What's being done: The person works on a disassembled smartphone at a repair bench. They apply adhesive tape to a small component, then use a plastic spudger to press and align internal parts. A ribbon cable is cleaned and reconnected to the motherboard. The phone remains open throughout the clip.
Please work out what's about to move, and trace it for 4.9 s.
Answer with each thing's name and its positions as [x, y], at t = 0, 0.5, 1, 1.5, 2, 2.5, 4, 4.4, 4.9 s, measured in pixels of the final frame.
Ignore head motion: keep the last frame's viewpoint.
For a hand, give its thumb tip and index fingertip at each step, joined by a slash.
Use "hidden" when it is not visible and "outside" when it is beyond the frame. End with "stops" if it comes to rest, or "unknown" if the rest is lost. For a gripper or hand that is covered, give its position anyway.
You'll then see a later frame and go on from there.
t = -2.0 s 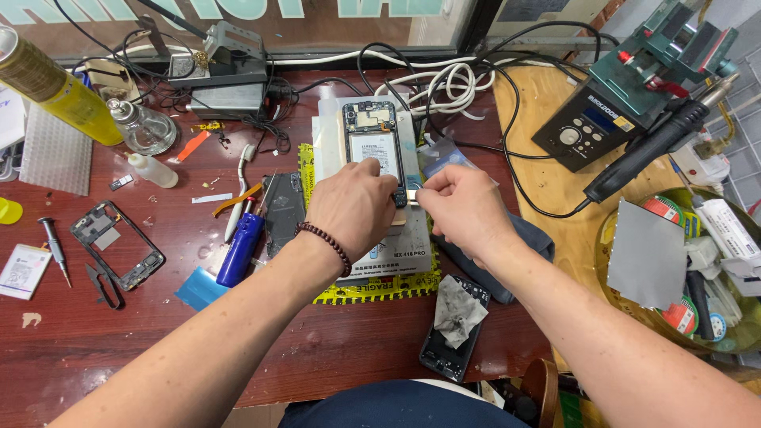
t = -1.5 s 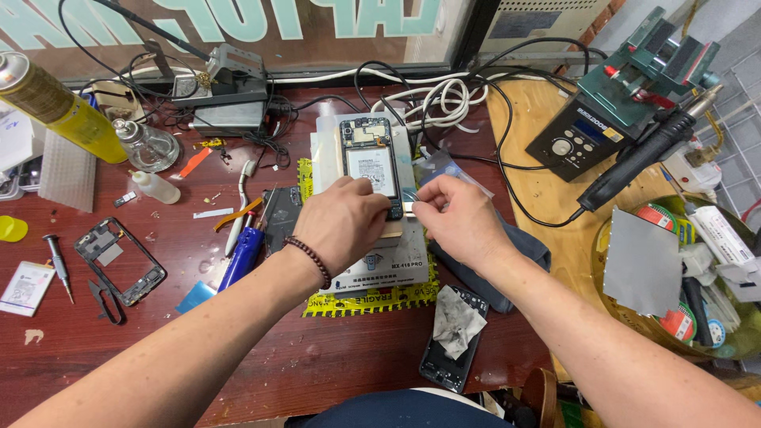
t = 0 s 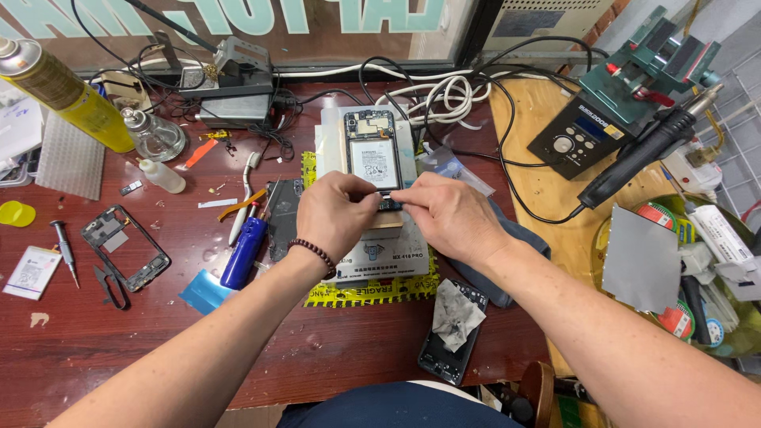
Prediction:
right hand: [407, 204]/[394, 197] [407, 205]/[395, 195] [408, 203]/[395, 195] [407, 203]/[396, 194] [406, 203]/[396, 195] [407, 202]/[396, 196] [403, 202]/[395, 194] [446, 178]/[440, 158] [451, 197]/[450, 186]

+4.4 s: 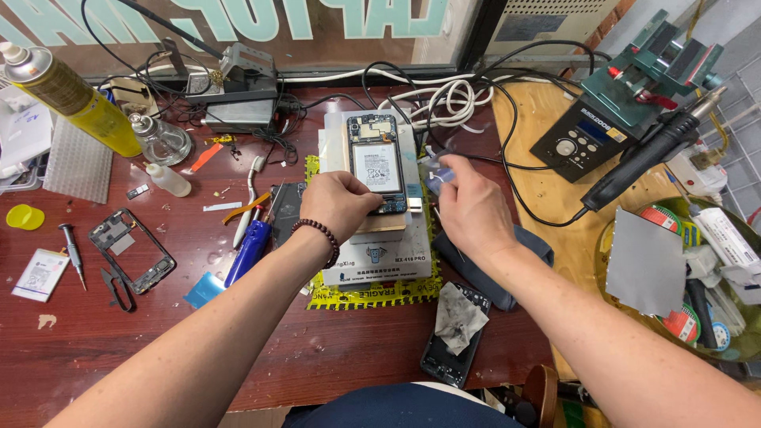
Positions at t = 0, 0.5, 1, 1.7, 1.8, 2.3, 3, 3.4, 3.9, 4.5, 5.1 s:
silver perforated tweezers: hidden hidden [429, 195] [414, 184] [412, 183] [415, 195] hidden hidden [409, 208] [421, 199] [432, 191]
right hand: [448, 182]/[442, 161] [454, 200]/[453, 189] [417, 202]/[417, 190] [398, 194]/[400, 196] [398, 193]/[402, 195] [402, 198]/[397, 186] [402, 209]/[391, 197] [398, 212]/[391, 199] [394, 210]/[391, 191] [398, 212]/[390, 197] [409, 195]/[410, 192]

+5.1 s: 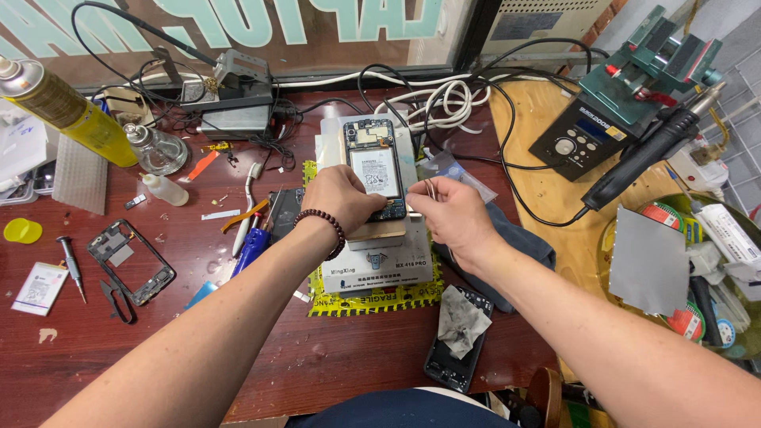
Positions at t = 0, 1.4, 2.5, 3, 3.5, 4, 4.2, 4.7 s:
open smartphone with white battery: [373, 169] [372, 167] [247, 113] outside outside outside outside outside
silver perforated tweezers: [432, 194] [418, 173] [397, 153] [241, 200] [177, 231] stops
white toothbrush: [249, 204] [249, 204] [249, 204] [249, 204] [163, 208] [148, 152] [126, 115] [106, 109]
orange ribbon cable: [245, 215] [245, 215] [245, 215] [245, 215] [230, 187] [215, 160] [213, 179] [207, 228]
left hand: [382, 203]/[358, 200] [346, 187]/[355, 191] [245, 129]/[260, 121] [25, 209]/[35, 180] outside outside outside outside
right hand: [408, 199]/[410, 195] [392, 179]/[400, 186] [374, 121]/[365, 132] [241, 168]/[247, 173] [192, 194]/[214, 188] [205, 139]/[216, 141] [198, 103]/[206, 107] [180, 93]/[186, 86]

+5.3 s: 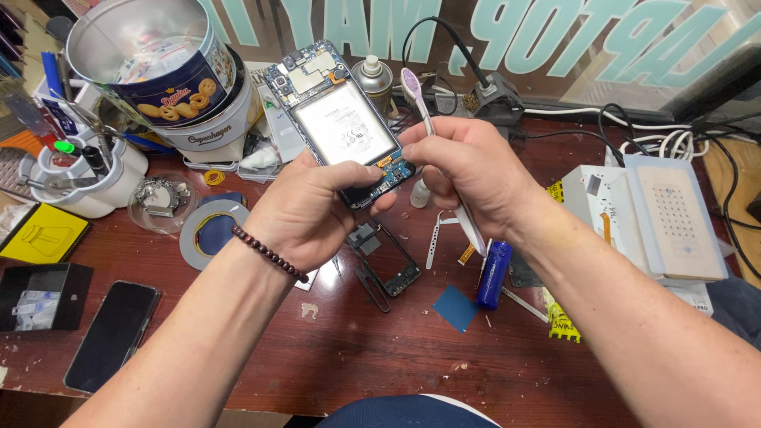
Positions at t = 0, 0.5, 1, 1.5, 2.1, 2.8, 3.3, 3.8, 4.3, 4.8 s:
open smartphone with white battery: [340, 124] [332, 127] [287, 107] [321, 85] [322, 113] [324, 125] [330, 123] [332, 122] [330, 116] [323, 118]
white toothbrush: [440, 160] [426, 158] [415, 60] [422, 54] [421, 74] [373, 64] [374, 65] [375, 139] [362, 135] [394, 111]
left hand: [373, 169]/[375, 141] [361, 170]/[366, 145] [316, 126]/[320, 113] [345, 102]/[351, 95] [347, 133]/[352, 124] [351, 145]/[354, 127] [356, 152]/[359, 131] [353, 153]/[361, 132] stops
right hand: [409, 149]/[401, 146] [390, 155]/[390, 150] [403, 63]/[405, 67] [417, 57]/[404, 25] [418, 76]/[412, 46] [386, 73]/[369, 54] [387, 78]/[371, 57] [401, 150]/[371, 121] [400, 144]/[373, 115] [406, 132]/[381, 102]

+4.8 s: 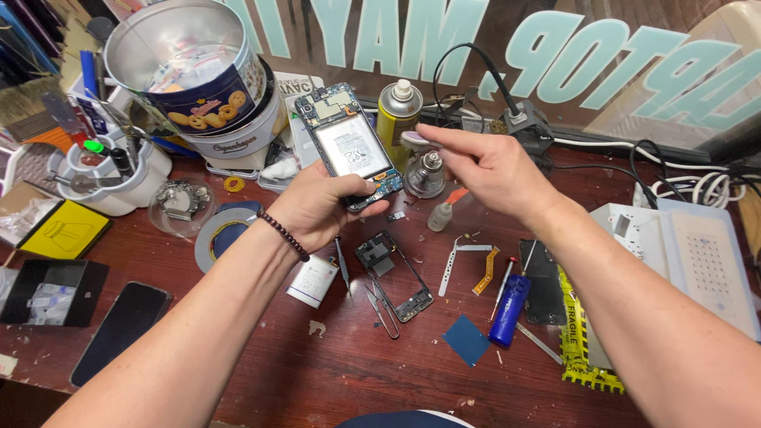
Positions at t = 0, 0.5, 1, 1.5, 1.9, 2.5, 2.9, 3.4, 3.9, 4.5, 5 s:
open smartphone with white battery: [348, 145] [348, 144] [347, 141] [346, 145] [335, 141] [327, 132] [334, 129] [331, 137] [341, 142] [393, 160] [391, 161]
white toothbrush: [422, 143] [406, 161] [382, 176] [399, 148] [464, 85] [401, 87] [403, 89] [384, 135] [405, 134] [454, 183] [452, 185]
left hand: [373, 184]/[381, 157] [371, 185]/[378, 159] [370, 184]/[377, 158] [370, 186]/[377, 159] [360, 179]/[364, 150] [352, 165]/[355, 140] [357, 164]/[362, 139] [354, 169]/[362, 142] [358, 184]/[369, 154] [384, 195]/[396, 152] [380, 200]/[365, 127]
right hand: [433, 166]/[410, 134] [428, 178]/[405, 149] [421, 178]/[398, 148] [420, 174]/[397, 144] [465, 96]/[454, 75] [415, 99]/[404, 80] [412, 99]/[400, 75] [409, 154]/[378, 128] [430, 151]/[405, 114] [426, 193]/[420, 158] [418, 197]/[417, 147]

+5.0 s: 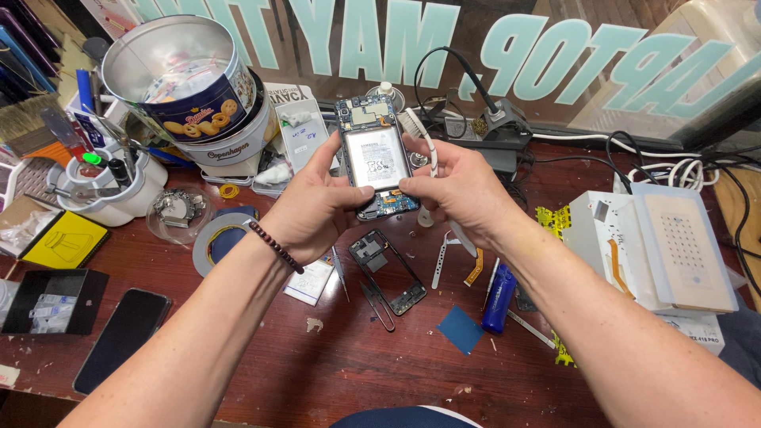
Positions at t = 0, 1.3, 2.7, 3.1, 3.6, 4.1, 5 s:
open smartphone with white battery: [377, 156] [436, 175] [701, 239] [685, 241] stops
white toothbrush: [435, 175] [494, 201] outside [742, 253] [744, 257] [740, 256] [728, 243]
left hand: [368, 191]/[352, 126] [424, 201]/[408, 147] [673, 256]/[663, 242] [668, 263]/[641, 245] [661, 260]/[638, 250] [677, 271]/[647, 252] [648, 264]/[632, 246]
right hand: [404, 186]/[402, 142] [457, 196]/[456, 197] [723, 258]/[717, 254] [705, 261]/[707, 255] [699, 265]/[714, 266] [699, 265]/[708, 270] [689, 275]/[714, 269]

